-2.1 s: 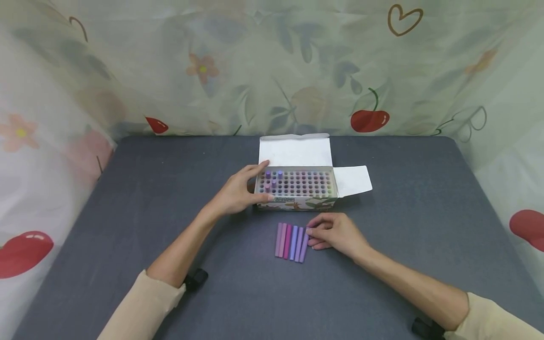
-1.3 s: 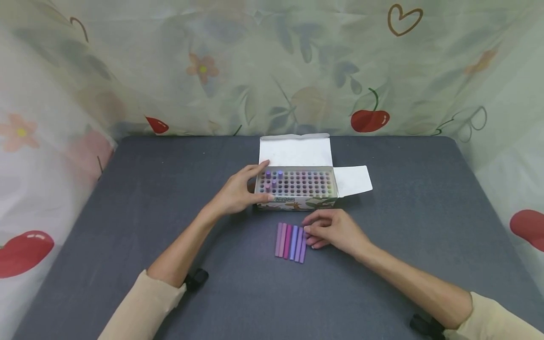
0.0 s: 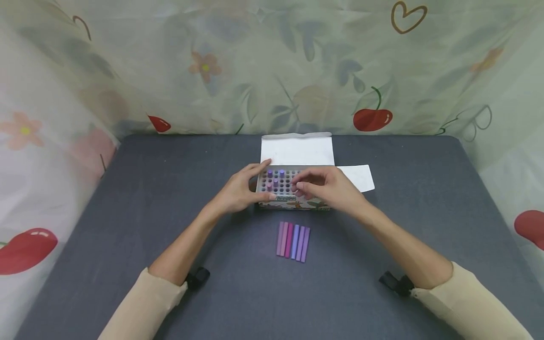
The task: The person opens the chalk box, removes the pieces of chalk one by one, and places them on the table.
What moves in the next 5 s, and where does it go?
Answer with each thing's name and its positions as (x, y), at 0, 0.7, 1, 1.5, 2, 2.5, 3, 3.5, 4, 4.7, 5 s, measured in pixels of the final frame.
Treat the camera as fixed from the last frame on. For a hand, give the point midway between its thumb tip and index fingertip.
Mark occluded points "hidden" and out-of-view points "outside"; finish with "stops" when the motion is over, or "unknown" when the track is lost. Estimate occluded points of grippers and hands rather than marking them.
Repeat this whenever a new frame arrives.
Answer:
periwinkle blue chalk stick: (282, 174) (282, 174) (282, 174) (282, 173) (282, 174) (283, 171) (285, 168) (288, 166) (297, 177) (309, 198) (312, 211)
right hand: (294, 185) (288, 170) (285, 172) (281, 174) (281, 173) (281, 170) (284, 162) (289, 159) (298, 166) (309, 185) (311, 197)

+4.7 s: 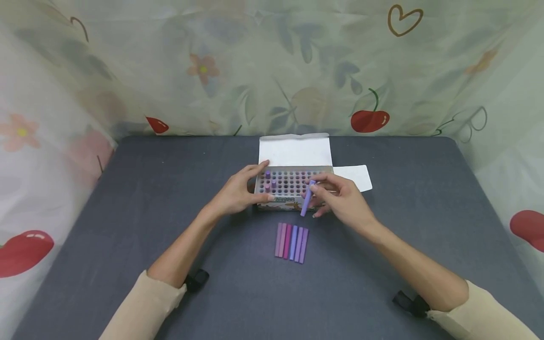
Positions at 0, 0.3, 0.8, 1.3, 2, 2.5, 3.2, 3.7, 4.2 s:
periwinkle blue chalk stick: (307, 199) (311, 212) (313, 231) (313, 243) (308, 246) stops
right hand: (307, 186) (310, 197) (312, 214) (312, 226) (311, 229) (310, 225) (298, 202) (289, 181) (278, 178)

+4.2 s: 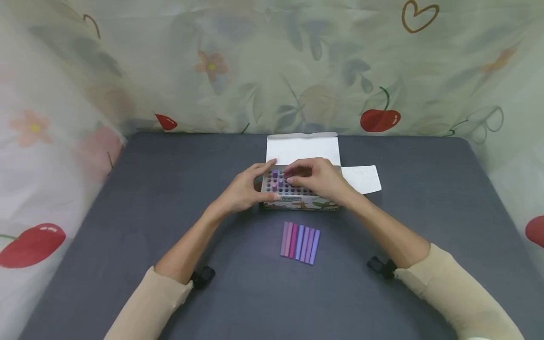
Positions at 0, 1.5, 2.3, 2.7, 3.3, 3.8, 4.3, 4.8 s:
lavender chalk stick: (280, 184) (281, 180) (282, 176) (287, 174) (303, 176) (316, 186) (325, 204) (326, 211)
right hand: (285, 177) (279, 180) (281, 173) (287, 166) (303, 164) (316, 173) (323, 189) (325, 195)

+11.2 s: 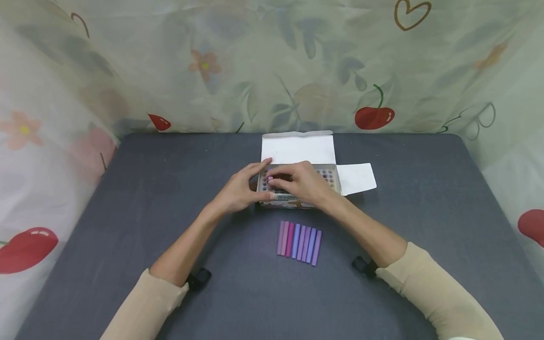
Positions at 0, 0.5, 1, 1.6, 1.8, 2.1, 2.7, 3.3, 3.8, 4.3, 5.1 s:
pink chalk stick: hidden (273, 178) (282, 174) (290, 187) (296, 195) (308, 206) (322, 224) (328, 241) (324, 247) stops

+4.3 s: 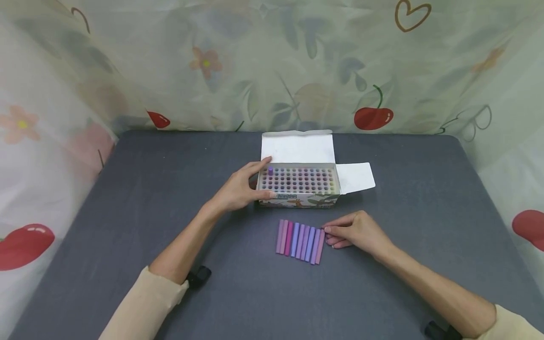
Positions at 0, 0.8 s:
right hand: (322, 227) (314, 218)

